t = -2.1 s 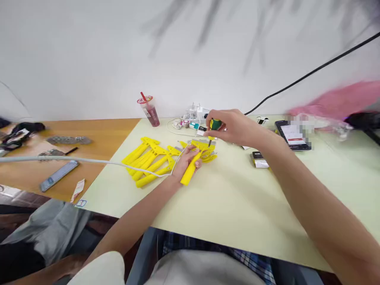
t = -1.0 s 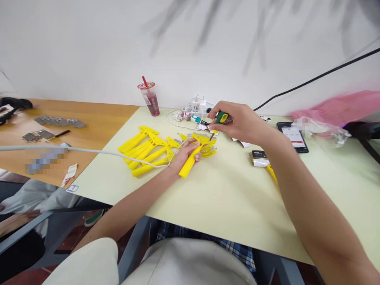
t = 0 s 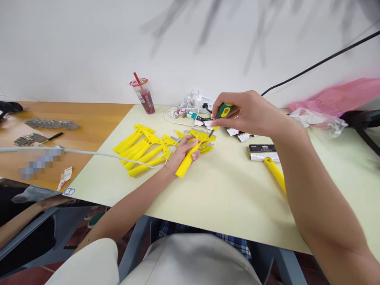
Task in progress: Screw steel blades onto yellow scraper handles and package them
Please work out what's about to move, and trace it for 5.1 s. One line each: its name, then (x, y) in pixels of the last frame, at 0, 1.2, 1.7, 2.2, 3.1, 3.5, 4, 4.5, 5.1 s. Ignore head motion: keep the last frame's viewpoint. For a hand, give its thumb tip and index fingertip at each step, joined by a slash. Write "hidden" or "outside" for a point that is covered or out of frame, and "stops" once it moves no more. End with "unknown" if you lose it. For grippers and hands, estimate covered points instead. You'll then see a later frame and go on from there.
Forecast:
green and yellow screwdriver: (221, 116) (218, 117) (216, 116) (216, 115) (212, 117) (214, 116) (215, 117) (221, 103) (247, 111)
left hand: (200, 141)/(195, 137) (200, 141)/(194, 137) (199, 140)/(193, 136) (199, 141)/(194, 136) (200, 141)/(195, 137) (199, 141)/(194, 136) (200, 142)/(194, 139) (195, 136)/(189, 134) (193, 136)/(188, 133)
right hand: (210, 124)/(216, 118) (213, 123)/(213, 115) (211, 123)/(210, 116) (211, 120)/(211, 115) (205, 123)/(208, 115) (209, 122)/(207, 117) (206, 124)/(212, 119) (210, 111)/(208, 108) (237, 119)/(242, 118)

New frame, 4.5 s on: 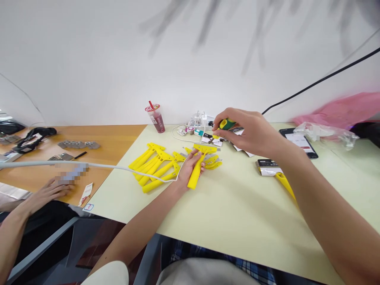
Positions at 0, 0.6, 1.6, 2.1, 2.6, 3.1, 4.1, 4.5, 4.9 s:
green and yellow screwdriver: (225, 126) (251, 128) (236, 142) (237, 160) hidden hidden hidden (228, 172) (229, 178)
yellow scraper with steel blade: (198, 168) (197, 167) (197, 161) (195, 150) (195, 151) (194, 151) (196, 149) (198, 158) (200, 157)
black and white packaging card: hidden (243, 144) (226, 149) (226, 157) (219, 168) (222, 165) (220, 166) (217, 162) (211, 169)
left hand: (203, 152)/(197, 150) (202, 153)/(197, 150) (196, 147)/(196, 148) (188, 141)/(186, 142) (188, 143)/(178, 133) (186, 143)/(176, 137) (184, 141)/(181, 131) (190, 144)/(191, 139) (190, 144)/(188, 136)
right hand: (216, 132)/(214, 130) (243, 136)/(248, 134) (231, 155)/(232, 144) (235, 161)/(231, 149) (228, 168)/(217, 158) (227, 169)/(224, 155) (231, 169)/(228, 169) (227, 171)/(221, 172) (223, 176)/(218, 178)

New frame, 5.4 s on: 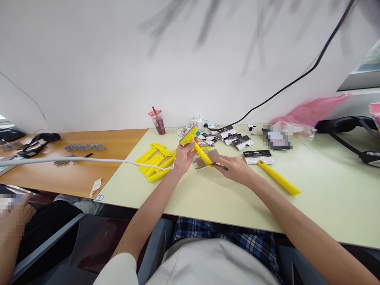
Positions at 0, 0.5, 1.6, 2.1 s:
green and yellow screwdriver: (221, 166) (229, 160) (231, 191) (236, 175)
yellow scraper with steel blade: (198, 150) (215, 161) (182, 171) (215, 170)
black and white packaging card: (207, 158) (212, 146) (186, 146) (210, 147)
left hand: (195, 141)/(190, 132) (206, 146)/(207, 146) (189, 143)/(192, 145) (209, 148)/(207, 151)
right hand: (213, 165)/(214, 166) (219, 155)/(219, 155) (205, 189)/(200, 187) (216, 150)/(217, 159)

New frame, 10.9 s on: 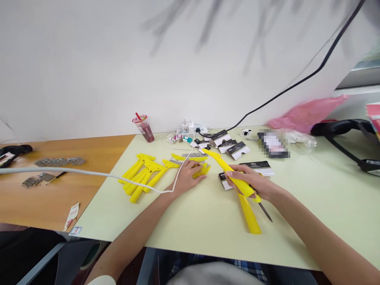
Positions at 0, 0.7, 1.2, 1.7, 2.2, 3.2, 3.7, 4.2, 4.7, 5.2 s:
green and yellow screwdriver: (254, 196) (246, 204) (245, 202) (245, 203) (245, 204) (243, 204) (244, 206) (242, 204) stops
yellow scraper handle: (229, 171) (223, 182) (224, 182) (223, 184) (222, 185) (221, 188) (226, 197) (228, 203) stops
small yellow clamp plate: (201, 170) (202, 170) (201, 166) (191, 158) (185, 156) (200, 167) (211, 171) (218, 175) stops
left hand: (206, 174)/(206, 168) (202, 171)/(205, 169) (195, 167)/(200, 164) (188, 156)/(190, 155) (183, 152)/(181, 151) (198, 160)/(194, 168) (208, 169)/(206, 167) (214, 180)/(213, 171) stops
right hand: (223, 173)/(229, 180) (218, 179)/(220, 184) (218, 180)/(221, 185) (217, 178)/(216, 185) (216, 184)/(218, 186) (214, 193)/(219, 192) (214, 188)/(218, 193) (215, 182)/(218, 196) (214, 185)/(218, 196) (217, 177)/(218, 195)

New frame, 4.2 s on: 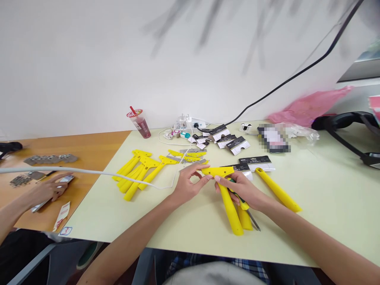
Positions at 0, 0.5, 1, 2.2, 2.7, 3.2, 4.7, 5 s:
green and yellow screwdriver: (242, 201) (240, 201) (240, 201) (237, 196) (231, 193) (234, 196) stops
yellow scraper handle: (227, 199) (227, 199) (226, 199) (225, 195) (219, 192) (221, 195) stops
small yellow clamp plate: (217, 171) (216, 172) (217, 172) (216, 167) (210, 166) (212, 169) stops
left hand: (212, 176)/(211, 167) (212, 178)/(213, 169) (212, 178)/(211, 168) (183, 166)/(184, 167) stops
right hand: (213, 178)/(217, 193) (212, 181)/(216, 193) (216, 172)/(216, 192) (214, 170)/(216, 185) (207, 170)/(209, 184) (209, 172)/(211, 187) stops

